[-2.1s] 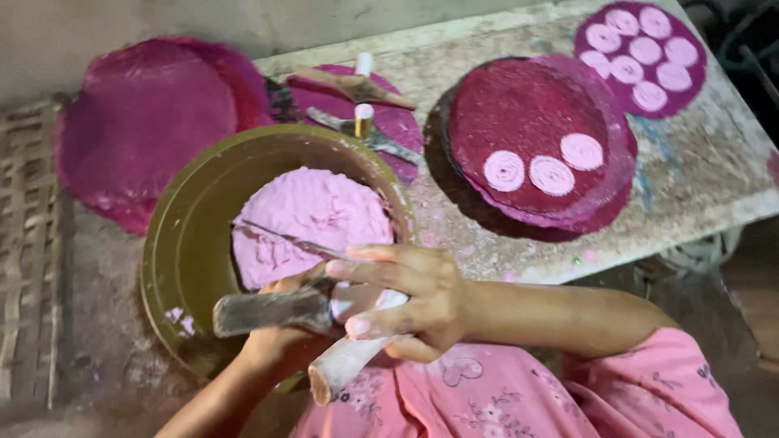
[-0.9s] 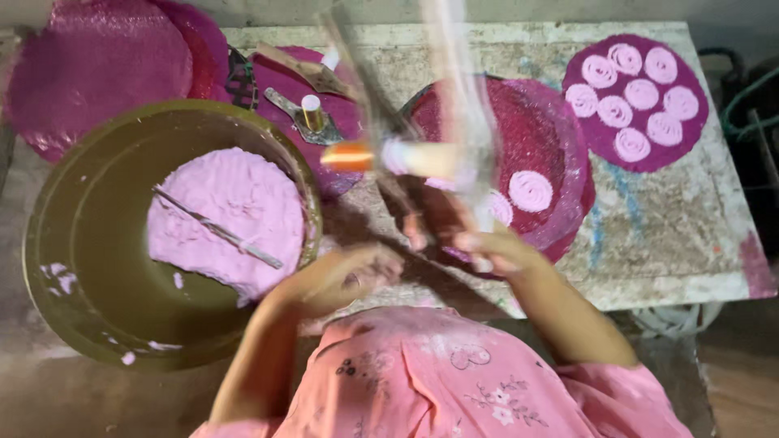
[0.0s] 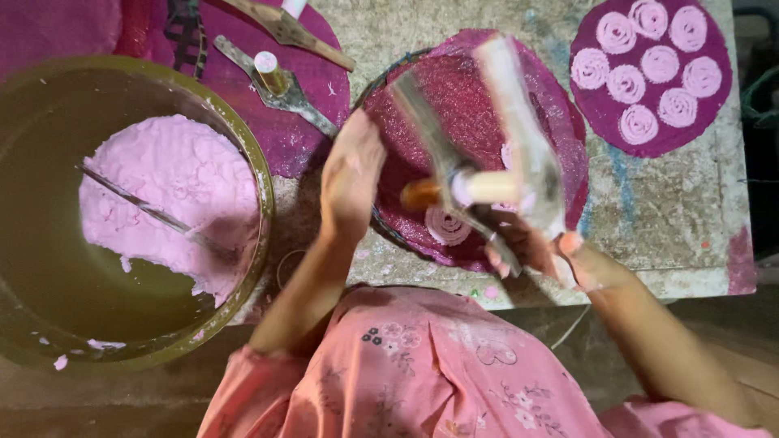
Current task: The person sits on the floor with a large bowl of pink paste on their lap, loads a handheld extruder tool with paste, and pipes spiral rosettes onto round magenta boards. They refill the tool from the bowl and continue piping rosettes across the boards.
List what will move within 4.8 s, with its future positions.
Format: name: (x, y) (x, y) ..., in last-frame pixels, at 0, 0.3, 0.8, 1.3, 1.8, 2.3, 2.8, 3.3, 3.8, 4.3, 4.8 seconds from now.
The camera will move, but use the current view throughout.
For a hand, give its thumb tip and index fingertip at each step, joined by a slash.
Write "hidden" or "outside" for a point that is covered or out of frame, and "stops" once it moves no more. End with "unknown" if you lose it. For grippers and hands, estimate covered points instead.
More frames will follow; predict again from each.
wooden-handled extruder press with orange barrel: (481, 186) (466, 207) (453, 148) (434, 136) (480, 145) (509, 111) (518, 127) (469, 174) (442, 148) (436, 149) (418, 141)
left hand: (351, 153)/(359, 109) (353, 148)/(413, 65) (339, 91)/(350, 67) (307, 69)/(328, 56) (381, 115)/(414, 115) (414, 197)/(414, 150) (200, 164)/(219, 154) (352, 95)/(385, 64) (327, 83)/(341, 77) (302, 74)/(324, 73) (284, 66)/(304, 67)
right hand: (573, 241)/(486, 214) (563, 233)/(507, 255) (528, 168)/(511, 199) (494, 161)/(491, 205) (554, 166)/(528, 212) (581, 146)/(523, 135) (609, 162)/(534, 156) (548, 181)/(508, 209) (499, 165)/(496, 218) (501, 174)/(496, 223) (479, 169)/(488, 220)

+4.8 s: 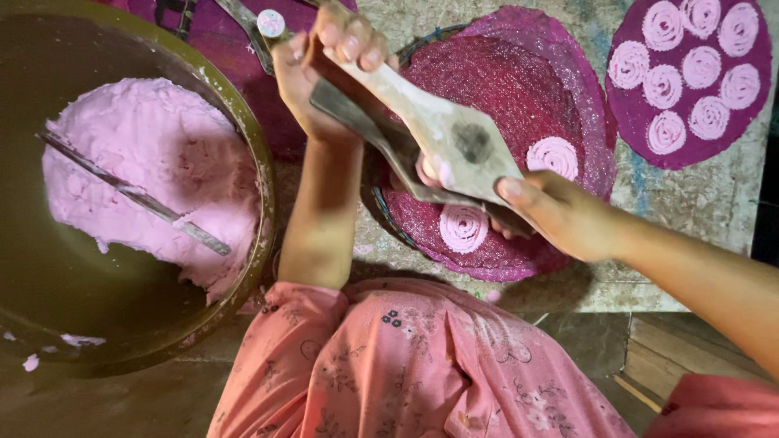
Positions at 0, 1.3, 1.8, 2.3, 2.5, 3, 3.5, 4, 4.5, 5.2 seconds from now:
wooden-handled extruder press with orange barrel: (448, 146) (501, 107) (501, 88) (478, 80) (498, 84) (605, 136) (651, 168) (647, 169) (651, 178) (650, 178)
left hand: (299, 41)/(324, 45) outside outside (408, 127)/(411, 90) (395, 138)/(399, 129) (394, 118)/(409, 112) (403, 135)/(399, 129) (399, 123)/(397, 122) (397, 145)/(393, 142) (397, 149)/(403, 145)
right hand: (510, 183)/(506, 233) (562, 146)/(541, 174) (567, 133)/(527, 156) (538, 119)/(505, 147) (567, 127)/(510, 148) (659, 204)/(564, 162) (686, 245)/(595, 189) (677, 244)/(590, 197) (680, 251)/(605, 195) (678, 253)/(599, 193)

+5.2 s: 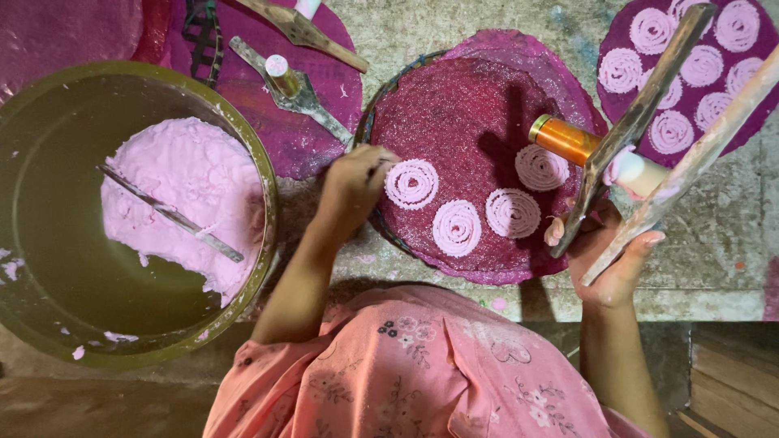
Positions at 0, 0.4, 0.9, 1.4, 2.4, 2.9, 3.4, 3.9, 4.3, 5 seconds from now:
wooden-handled extruder press with orange barrel: (633, 170) (638, 166) (662, 173) (639, 182) (522, 143) (514, 124) (523, 114) (536, 122) (499, 139) (483, 134)
left hand: (389, 162)/(395, 158) (384, 176)/(387, 163) (196, 194)/(195, 196) (381, 194)/(393, 163) (423, 50)/(445, 59) (415, 29)/(439, 44) (413, 11)/(446, 23) (429, 29)/(461, 38) (393, 50)/(423, 60) (381, 43)/(412, 54)
right hand: (667, 242)/(590, 191) (670, 236)/(585, 198) (690, 244)/(604, 201) (671, 256)/(589, 209) (572, 175)/(570, 221) (559, 160)/(562, 201) (563, 148)/(568, 190) (583, 152)/(590, 204) (551, 171)/(557, 226) (532, 163)/(537, 213)

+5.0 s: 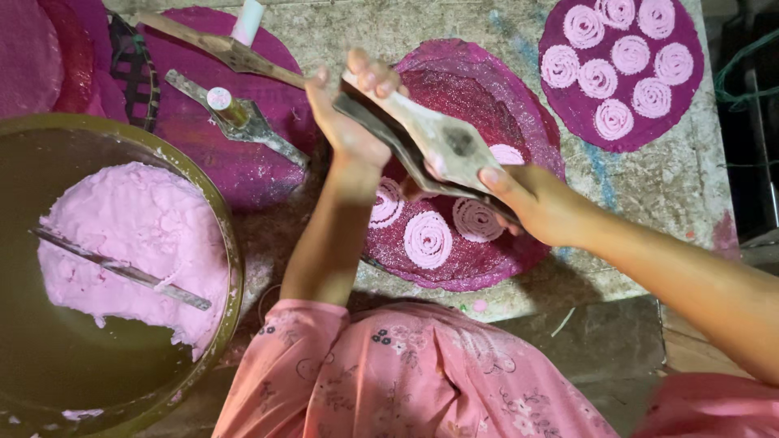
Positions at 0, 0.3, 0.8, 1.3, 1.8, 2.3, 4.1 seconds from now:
wooden-handled extruder press with orange barrel: (441, 146) (501, 123) (495, 104) (458, 94) (491, 84) (610, 136) (634, 167)
left hand: (327, 67)/(359, 75) (388, 43)/(422, 51) (390, 23)/(459, 18) outside/(377, 16) (418, 133)/(419, 120) (405, 154)/(406, 153) (310, 158)/(290, 121)
right hand: (491, 170)/(503, 215) (549, 152)/(561, 194) (536, 135)/(532, 161) (493, 116)/(491, 135) (536, 113)/(516, 150) (665, 187)/(592, 168) (675, 235)/(579, 223)

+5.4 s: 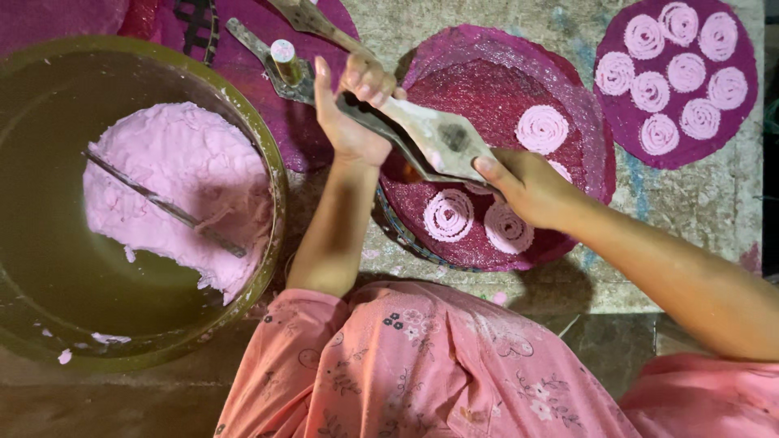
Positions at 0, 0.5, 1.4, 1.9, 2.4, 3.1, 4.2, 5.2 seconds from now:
wooden-handled extruder press with orange barrel: (436, 142) (428, 121) (511, 100) (460, 153) (436, 140) (455, 122) (449, 146) (472, 170)
left hand: (315, 61)/(352, 88) (287, 28)/(330, 59) (414, 177)/(420, 153) (328, 132)/(356, 74) (321, 65)/(354, 90) (334, 42)/(369, 66) (332, 74)/(363, 94) (368, 73)/(391, 102)
right hand: (479, 160)/(480, 171) (476, 142)/(472, 148) (557, 131)/(531, 160) (521, 169)/(508, 206) (479, 157)/(479, 159) (502, 137)/(496, 133) (498, 159)/(498, 177) (519, 191)/(509, 200)

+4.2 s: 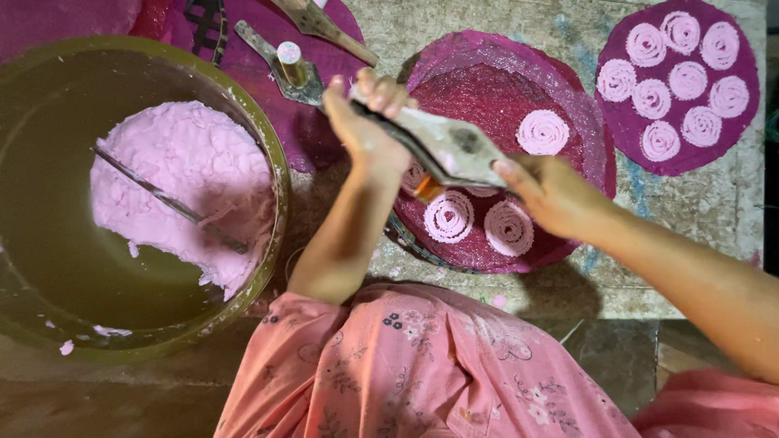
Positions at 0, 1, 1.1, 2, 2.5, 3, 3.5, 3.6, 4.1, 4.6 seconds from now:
wooden-handled extruder press with orange barrel: (450, 148) (472, 172) (470, 181) (505, 123) (471, 133) (277, 214) (258, 220) (259, 219) stops
left hand: (337, 75)/(366, 95) (371, 75)/(394, 104) (361, 76)/(383, 108) outside/(441, 35) (440, 52)/(455, 44) (174, 177)/(197, 177) (142, 199)/(173, 203) (145, 197)/(174, 199) (153, 196)/(178, 194) (158, 197)/(181, 196)
right hand: (498, 161)/(499, 180) (519, 194)/(509, 202) (521, 204)/(511, 216) (549, 151)/(545, 168) (527, 157)/(503, 179) (452, 175)/(445, 162) (450, 167)/(454, 165) (449, 176)/(455, 163) (442, 180)/(447, 165) (461, 166)/(459, 153)

